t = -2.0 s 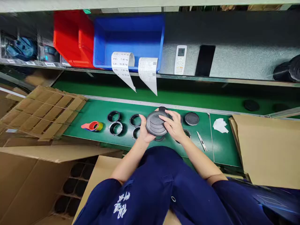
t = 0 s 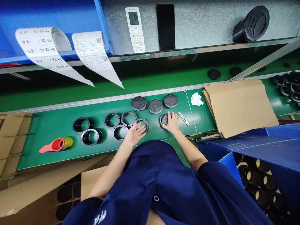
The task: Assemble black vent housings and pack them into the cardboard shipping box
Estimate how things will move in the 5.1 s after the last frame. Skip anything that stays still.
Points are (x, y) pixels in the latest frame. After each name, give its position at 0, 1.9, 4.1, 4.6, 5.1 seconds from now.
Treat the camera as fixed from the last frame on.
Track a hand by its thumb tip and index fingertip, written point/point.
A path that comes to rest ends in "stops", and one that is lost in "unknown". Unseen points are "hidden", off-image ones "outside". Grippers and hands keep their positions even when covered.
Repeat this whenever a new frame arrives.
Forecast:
black round louvered vent: (156, 106) (156, 106) (156, 106) (157, 106) (90, 186)
black round louvered vent: (139, 103) outside hidden hidden outside
black round louvered vent: (171, 101) hidden (166, 102) (165, 101) (139, 129)
black round louvered vent: (165, 120) (109, 178) hidden hidden (96, 207)
left hand: (137, 122)/(141, 123) outside (123, 150)/(124, 143) (161, 114)/(160, 99) (103, 184)/(74, 191)
right hand: (162, 123)/(168, 111) (114, 185)/(97, 168) (165, 106)/(166, 94) (164, 107)/(166, 94) (143, 130)/(135, 118)

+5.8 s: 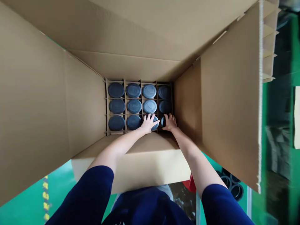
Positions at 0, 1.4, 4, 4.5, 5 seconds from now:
left hand: (149, 131)/(159, 120) (163, 149)/(162, 137) outside unknown
right hand: (163, 129)/(165, 115) (181, 176)/(175, 170) unknown

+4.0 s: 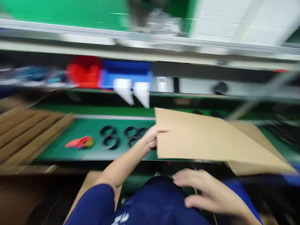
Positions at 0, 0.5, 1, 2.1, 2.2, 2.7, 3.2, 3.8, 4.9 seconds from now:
flat cardboard sheet: (211, 139) (90, 150) hidden outside outside outside outside (54, 224) outside
left hand: (170, 132)/(174, 128) outside outside outside outside outside outside outside outside

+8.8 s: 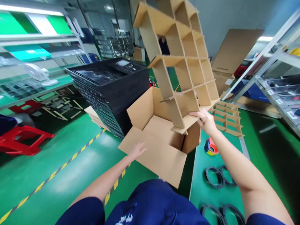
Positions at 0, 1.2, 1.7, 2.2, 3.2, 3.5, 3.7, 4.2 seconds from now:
cardboard grid divider: (178, 63) (148, 105) (160, 114) (163, 121) (182, 133) stops
left hand: (146, 147)/(147, 142) (133, 72)/(136, 85) (151, 99)/(150, 98) (153, 110)/(150, 111) (158, 140)/(159, 143) (171, 151)/(170, 151) (174, 157)/(174, 157) outside
right hand: (195, 116)/(189, 114) (176, 129)/(173, 129) (180, 136)/(182, 136) (181, 141)/(179, 140) (164, 137)/(162, 135) (171, 143)/(172, 141) (176, 159)/(176, 157) outside

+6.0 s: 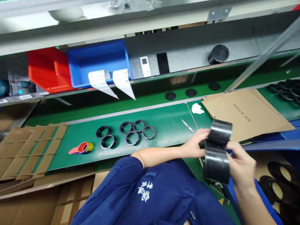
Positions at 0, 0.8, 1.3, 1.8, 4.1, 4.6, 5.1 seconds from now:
pair of black plastic housing rings: (218, 150) hidden hidden hidden hidden hidden (154, 115)
pair of black plastic housing rings: hidden hidden outside outside hidden hidden (133, 119)
pair of black plastic housing rings: hidden hidden hidden hidden hidden outside (263, 158)
right hand: (222, 152)/(223, 151) (183, 141)/(180, 140) (299, 192)/(295, 193) outside unknown

